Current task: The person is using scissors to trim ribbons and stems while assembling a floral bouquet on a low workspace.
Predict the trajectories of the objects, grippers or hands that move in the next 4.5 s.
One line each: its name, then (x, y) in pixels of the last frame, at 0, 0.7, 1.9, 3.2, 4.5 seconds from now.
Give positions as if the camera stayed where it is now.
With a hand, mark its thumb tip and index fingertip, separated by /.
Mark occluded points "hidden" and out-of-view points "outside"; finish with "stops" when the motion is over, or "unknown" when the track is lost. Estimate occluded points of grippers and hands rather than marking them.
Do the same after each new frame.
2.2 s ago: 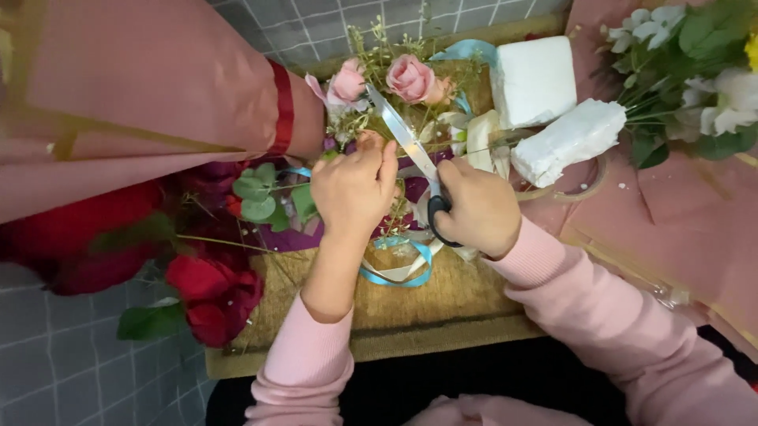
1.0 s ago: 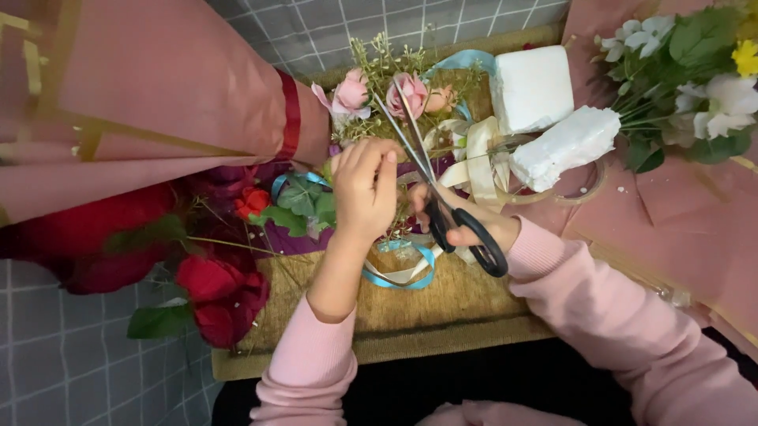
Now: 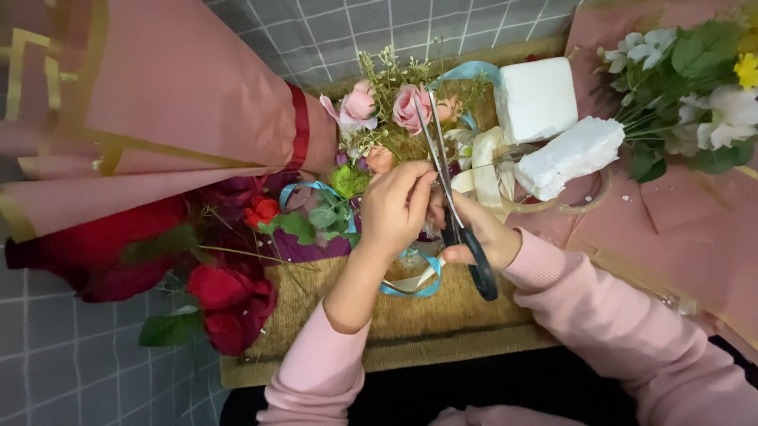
black-handled scissors: (450, 201) (456, 195) (436, 207) (447, 218) (451, 198)
thin stem with grey-green leaves: (329, 215) (330, 214) (317, 228) (327, 225) (327, 222)
left hand: (434, 176)/(434, 172) (421, 171)/(429, 168) (388, 156)/(389, 148) (423, 172)/(429, 169) (432, 172)/(436, 166)
right hand: (436, 261)/(432, 220) (437, 248)/(434, 207) (414, 246)/(434, 205) (421, 256)/(426, 220) (433, 247)/(428, 210)

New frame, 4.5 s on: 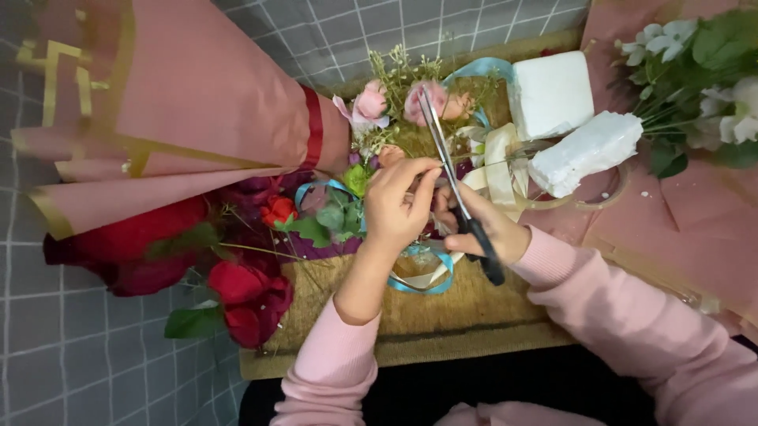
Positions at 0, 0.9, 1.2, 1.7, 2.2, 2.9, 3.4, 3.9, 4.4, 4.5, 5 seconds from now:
black-handled scissors: (457, 195) (449, 206) (451, 215) (452, 222) (454, 217) (452, 215) (449, 214) (453, 211) (454, 215) (455, 217) (451, 212)
left hand: (437, 169)/(442, 163) (425, 166)/(430, 164) (420, 166)/(429, 158) (411, 161)/(422, 172) (410, 160)/(423, 167) (419, 165)/(425, 177) (418, 162)/(420, 177) (432, 174)/(422, 199) (431, 173)/(418, 194) (431, 173)/(419, 193) (429, 171)/(429, 167)
right hand: (438, 243)/(434, 207) (431, 250)/(440, 223) (432, 266)/(434, 232) (442, 282)/(432, 241) (446, 280)/(433, 237) (441, 274)/(431, 230) (434, 268)/(430, 232) (440, 266)/(431, 222) (439, 265)/(441, 230) (438, 265)/(440, 229) (427, 254)/(437, 223)

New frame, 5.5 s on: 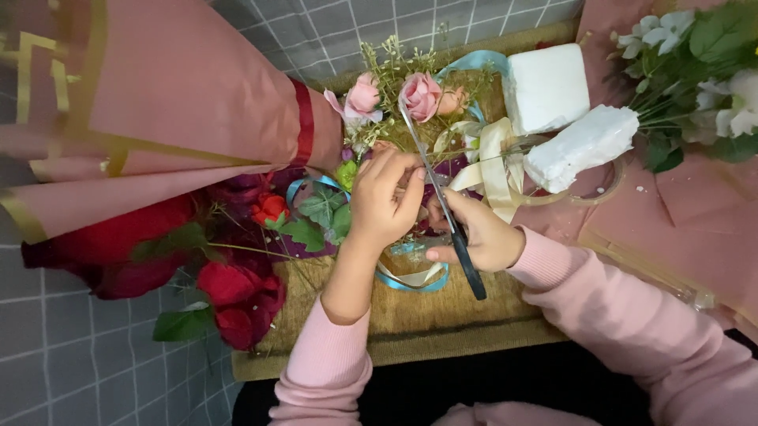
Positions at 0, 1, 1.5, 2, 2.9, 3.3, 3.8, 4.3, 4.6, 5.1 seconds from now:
black-handled scissors: (445, 206) (444, 212) (451, 210) (447, 202) (446, 198) (453, 199) (471, 184) (440, 197) (444, 194) (467, 170)
thin stem with grey-green leaves: (324, 214) (322, 207) (325, 210) (318, 209) (312, 208) (303, 213) (302, 214) (296, 204) (302, 203) (319, 199)
left hand: (423, 169)/(423, 168) (424, 174)/(424, 178) (415, 172)/(424, 179) (413, 162)/(420, 167) (413, 153)/(416, 149) (422, 164)/(422, 166) (405, 151)/(409, 149) (407, 154)/(407, 158) (419, 161)/(421, 164) (446, 184)/(449, 174)
right hand: (423, 254)/(433, 221) (424, 259)/(425, 223) (423, 253)/(418, 200) (422, 254)/(413, 191) (438, 249)/(435, 216) (421, 230)/(445, 205) (436, 222)/(455, 196) (412, 239)/(435, 218) (414, 230)/(435, 213) (441, 201)/(455, 189)

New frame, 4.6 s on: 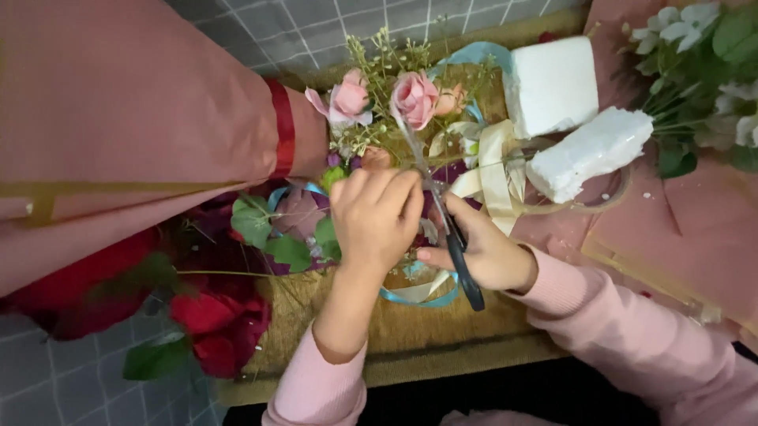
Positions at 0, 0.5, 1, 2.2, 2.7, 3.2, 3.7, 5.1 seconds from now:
black-handled scissors: (443, 213) (468, 185) (471, 193) (443, 210) (442, 203) (448, 212) (441, 206) (444, 216)
thin stem with grey-green leaves: (284, 230) (304, 227) (310, 241) (321, 276) (316, 255) (308, 226) (284, 210) (289, 229)
left hand: (415, 178)/(418, 181) (447, 207)/(450, 194) (418, 187)/(432, 175) (417, 185)/(423, 183) (430, 190)/(433, 183) (415, 174)/(419, 168) (399, 175)/(416, 169) (421, 191)/(418, 186)
right hand: (411, 254)/(433, 234) (440, 220)/(455, 205) (443, 236)/(454, 209) (421, 256)/(431, 225) (422, 241)/(437, 226) (435, 271)/(440, 235) (425, 256)/(447, 237) (420, 259)/(445, 248)

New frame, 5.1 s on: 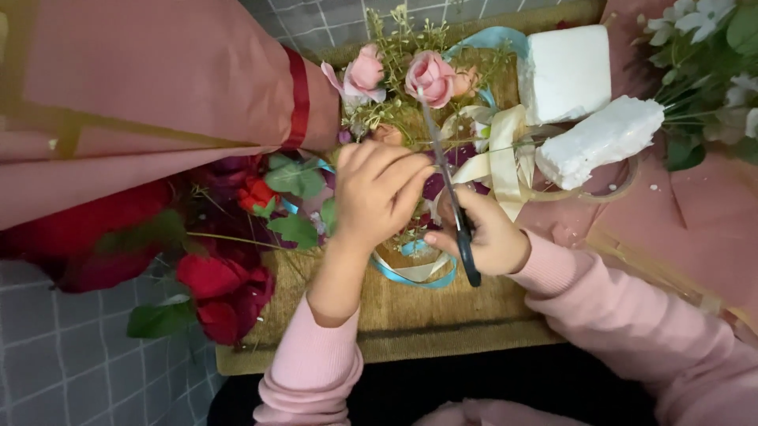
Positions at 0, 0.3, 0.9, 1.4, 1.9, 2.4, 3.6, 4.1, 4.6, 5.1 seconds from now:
black-handled scissors: (451, 195) (452, 192) (454, 200) (464, 197) (454, 195) (453, 197) (444, 194) (467, 194) (458, 196) (454, 200)
thin stem with grey-green leaves: (302, 195) (313, 202) (326, 207) (322, 214) (327, 202) (328, 200) (324, 204) (325, 203) (316, 201) (303, 197)
left hand: (431, 166)/(429, 162) (437, 172)/(437, 169) (434, 164)/(440, 168) (447, 174)/(448, 176) (439, 162)/(439, 162) (434, 157)/(435, 159) (431, 165)/(427, 172) (447, 179)/(446, 179) (429, 164)/(429, 167) (428, 168)/(422, 172)
right hand: (425, 236)/(450, 227) (424, 244)/(449, 226) (434, 253)/(447, 224) (446, 246)/(439, 209) (443, 256)/(434, 213) (436, 243)/(451, 222) (436, 242)/(455, 228) (460, 244)/(456, 211) (444, 243)/(467, 225) (447, 249)/(457, 226)

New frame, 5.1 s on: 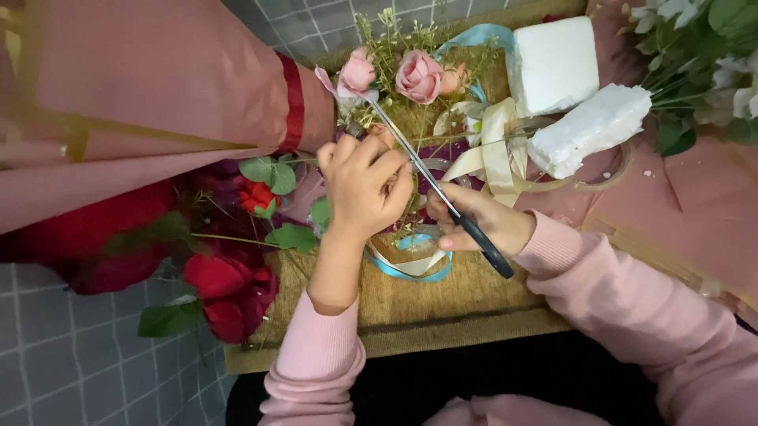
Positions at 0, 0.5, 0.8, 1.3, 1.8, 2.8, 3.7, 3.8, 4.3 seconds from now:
left hand: (409, 160)/(405, 165) (409, 159)/(404, 159) (408, 157)/(407, 150) (416, 161)/(412, 158) (405, 156)/(406, 159) (415, 160)/(413, 161) (412, 161)/(412, 165) (419, 166)/(419, 167) (413, 163)/(422, 160)
right hand: (433, 239)/(442, 217) (424, 231)/(445, 218) (425, 230)/(435, 209) (434, 236)/(425, 211) (427, 242)/(441, 217) (426, 241)/(440, 216) (427, 238)/(429, 213) (431, 235)/(430, 208) (428, 227)/(446, 204)

